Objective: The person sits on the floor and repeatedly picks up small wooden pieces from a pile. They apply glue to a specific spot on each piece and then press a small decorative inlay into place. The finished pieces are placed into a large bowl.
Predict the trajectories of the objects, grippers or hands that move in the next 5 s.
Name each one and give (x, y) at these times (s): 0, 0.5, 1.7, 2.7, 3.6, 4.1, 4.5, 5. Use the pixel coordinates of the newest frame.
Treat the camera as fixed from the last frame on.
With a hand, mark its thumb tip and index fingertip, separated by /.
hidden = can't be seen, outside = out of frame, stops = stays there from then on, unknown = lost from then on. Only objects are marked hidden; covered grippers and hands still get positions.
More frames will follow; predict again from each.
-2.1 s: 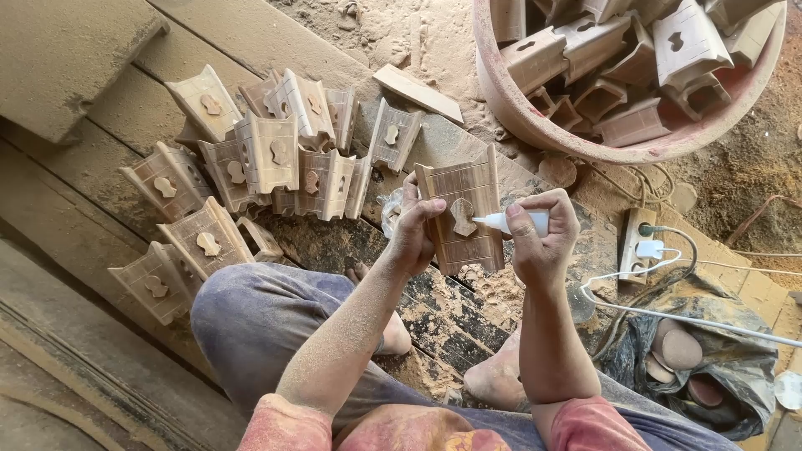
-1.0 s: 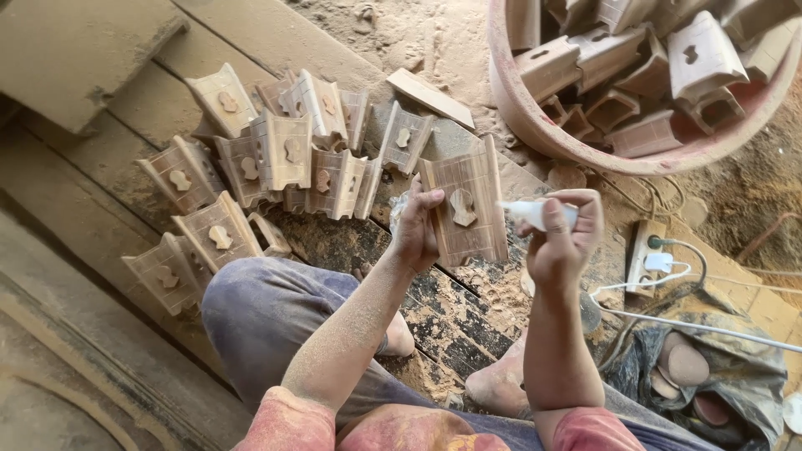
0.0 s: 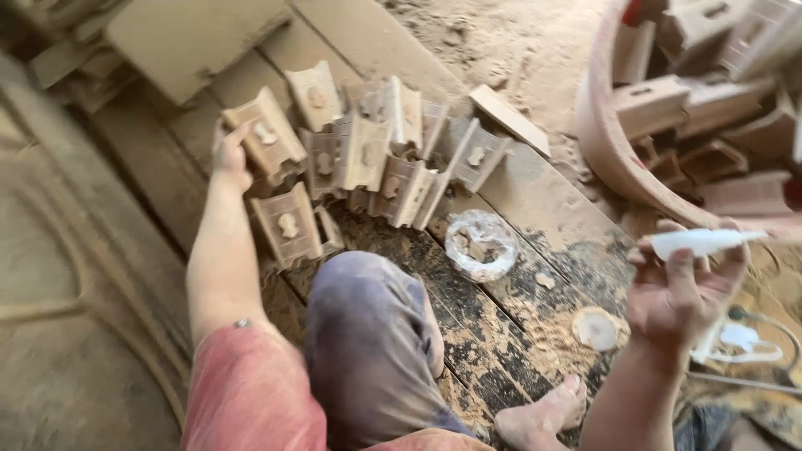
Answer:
small white glue bottle: (699, 242) (612, 258) hidden (555, 293) stops
carved hollow wooden holder: (266, 135) (273, 154) (279, 159) stops
carved hollow wooden holder: (649, 106) hidden hidden (666, 100) (718, 97) (775, 158) outside (715, 343)
small wooden decorative inlay: (545, 281) (545, 281) (545, 281) hidden hidden hidden hidden (722, 281)
left hand: (248, 126)/(235, 116) (240, 137)/(224, 128) (276, 67)/(263, 110) (626, 116)/(649, 67) (669, 121)/(674, 70) (674, 154)/(708, 164) (635, 247)/(728, 230) (658, 335)/(622, 209)
right hand: (679, 246)/(726, 228) (597, 267)/(600, 252) (577, 272)/(592, 261) (536, 268)/(534, 269) (544, 269)/(535, 269) (665, 228)/(666, 235) outside/(796, 293) (717, 298)/(721, 305)

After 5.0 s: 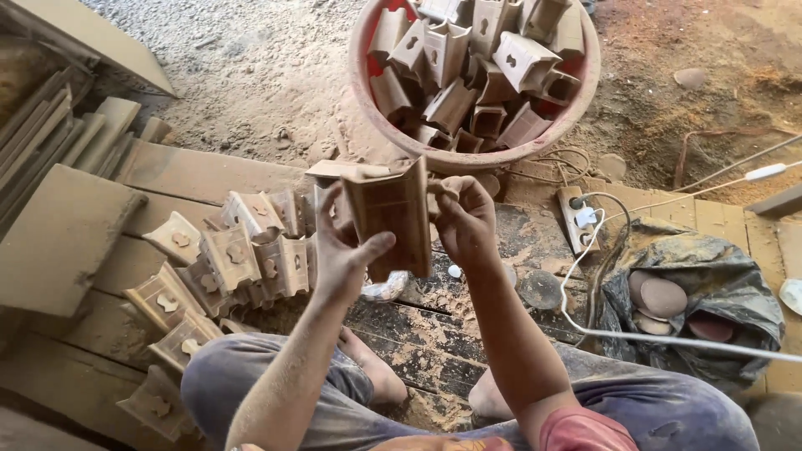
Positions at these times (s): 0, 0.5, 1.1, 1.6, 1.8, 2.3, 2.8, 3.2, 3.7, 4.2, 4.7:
carved hollow wooden holder: (390, 219) (371, 231) (367, 240) (364, 241) (363, 242) (367, 241) (364, 240) (368, 241) (368, 241) (368, 241) (357, 239)
small wooden decorative inlay: (436, 187) (396, 230) (371, 244) (366, 244) (366, 244) (367, 245) (365, 244) (369, 245) (369, 245) (369, 245) (353, 244)
left hand: (398, 239)/(344, 182) (367, 240)/(315, 201) (369, 242)/(323, 205) (365, 242)/(323, 201) (365, 241)/(326, 203) (367, 242)/(330, 206) (365, 240)/(325, 203) (371, 245)/(331, 207) (371, 245)/(329, 206) (370, 245)/(330, 207) (352, 240)/(323, 207)
right hand: (440, 198)/(451, 200) (397, 235)/(410, 216) (375, 258)/(378, 222) (368, 260)/(367, 225) (370, 262)/(369, 228) (372, 260)/(371, 232) (372, 260)/(372, 228) (373, 257)/(373, 230) (374, 255)/(373, 230) (375, 255)/(375, 231) (414, 224)/(415, 195)

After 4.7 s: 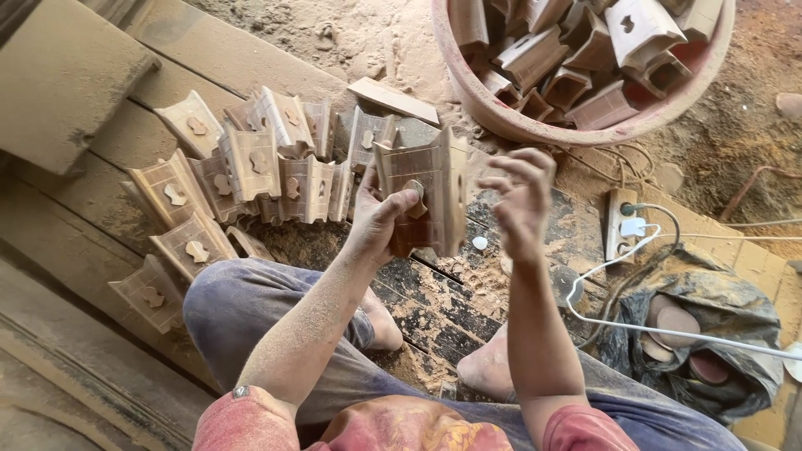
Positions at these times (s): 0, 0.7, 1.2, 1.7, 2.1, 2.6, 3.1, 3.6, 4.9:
small white glue bottle: (480, 243) (480, 243) (495, 196) (473, 194) (473, 197) stops
small wooden decorative inlay: (415, 198) (403, 194) (414, 190) (415, 199) (420, 203) (424, 204) stops
left hand: (419, 195)/(391, 144) (405, 188)/(393, 168) (416, 187)/(400, 169) (418, 196)/(389, 171) (427, 199)/(389, 169) (426, 197)/(390, 169) (429, 200)/(393, 171) (430, 201)/(394, 174) (429, 201)/(398, 180)
right hand: (491, 196)/(500, 162) (473, 263)/(486, 227) (482, 199)/(488, 197) (473, 205)/(484, 180) (480, 195)/(484, 181) (475, 192)/(487, 179) (470, 192)/(484, 179) (469, 193)/(486, 181) (476, 194)/(502, 180)

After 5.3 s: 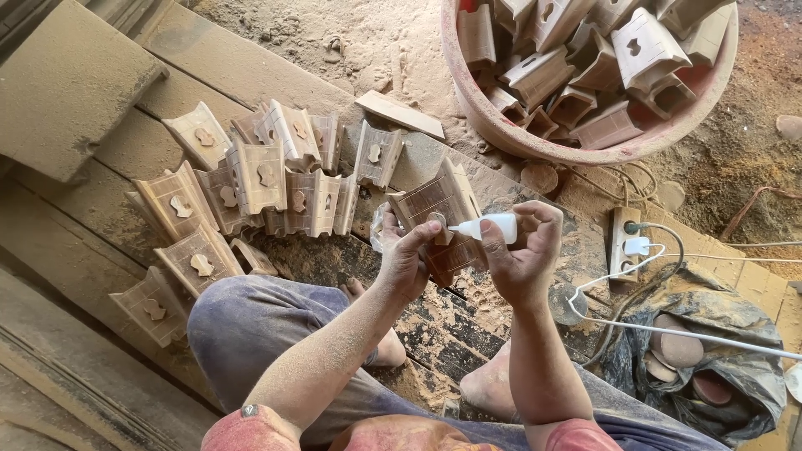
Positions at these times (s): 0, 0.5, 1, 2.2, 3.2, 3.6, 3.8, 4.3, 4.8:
small white glue bottle: (491, 228) (490, 228) (489, 229) (520, 186) (497, 173) (484, 232) (475, 239) stops
carved hollow wooden holder: (439, 220) (440, 221) (438, 221) (194, 135) (209, 155) stops
small wooden decorative inlay: (440, 228) (440, 228) (439, 229) (188, 128) (215, 163) stops
left hand: (438, 225)/(405, 202) (440, 225)/(408, 201) (441, 225)/(406, 198) (167, 133)/(162, 106) (207, 165)/(180, 139) (199, 156)/(148, 128) (290, 109)/(266, 74) (520, 128)/(515, 106) (505, 86)/(509, 79)
right hand: (489, 221)/(522, 208) (488, 219)/(518, 210) (494, 220)/(527, 209) (539, 178)/(552, 171) (491, 185)/(510, 165) (477, 234)/(485, 229) (468, 243)/(475, 237) (502, 247)/(517, 227) (524, 229)/(529, 216)

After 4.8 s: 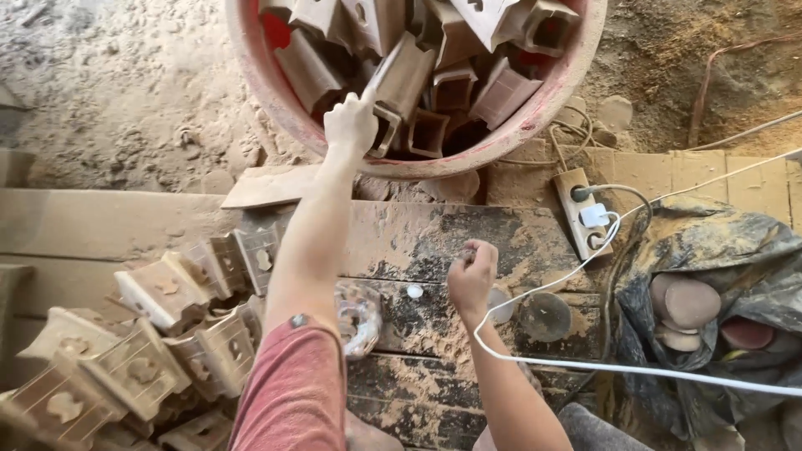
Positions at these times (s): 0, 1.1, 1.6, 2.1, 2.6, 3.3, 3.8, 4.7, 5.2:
carved hollow wooden holder: (378, 128) (237, 398) (193, 417) (265, 354) (280, 339) (239, 446) (261, 449) outside outside
carved hollow wooden holder: (402, 78) (421, 125) stops
small wooden decorative inlay: hidden hidden hidden hidden hidden (301, 425) (284, 434) outside outside
left hand: (366, 115)/(365, 105) (294, 446)/(214, 382) outside/(192, 396) (240, 381)/(260, 331) (269, 375)/(250, 326) outside/(174, 392) outside/(202, 380) outside/(201, 391) outside/(204, 395)
right hand: (462, 265)/(461, 249) (366, 363)/(346, 334) (323, 323)/(318, 320) (359, 305)/(353, 305) (320, 346)/(319, 327) (310, 440)/(316, 406) outside/(276, 442) outside outside

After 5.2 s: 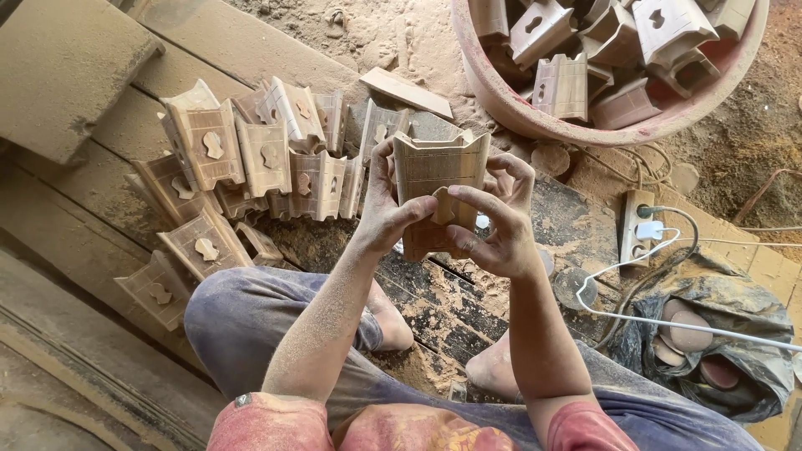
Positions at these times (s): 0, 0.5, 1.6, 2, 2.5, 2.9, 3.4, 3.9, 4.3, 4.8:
small white glue bottle: (482, 222) (482, 222) (482, 222) (486, 216) (517, 167) (514, 184) (516, 186) (508, 184) stops
carved hollow wooden holder: (440, 194) (441, 195) (429, 177) (432, 169) (431, 184) (442, 187) (442, 189) (441, 191) stops
small wooden decorative inlay: (442, 205) (441, 206) (429, 181) (426, 175) (429, 188) (444, 195) (449, 198) stops
left hand: (435, 201)/(407, 140) (430, 201)/(411, 140) (433, 182)/(407, 147) (434, 167)/(404, 116) (427, 190)/(410, 159) (440, 198)/(431, 186) (443, 192)/(438, 166) (444, 192)/(417, 160) (444, 197)/(418, 164) (459, 210)/(423, 182)
right hand: (444, 226)/(454, 190) (445, 221)/(455, 189) (486, 237)/(496, 208) (477, 217)/(484, 212) (517, 180)/(531, 160) (526, 190)/(542, 168) (517, 188)/(543, 172) (506, 186)/(535, 174) stops

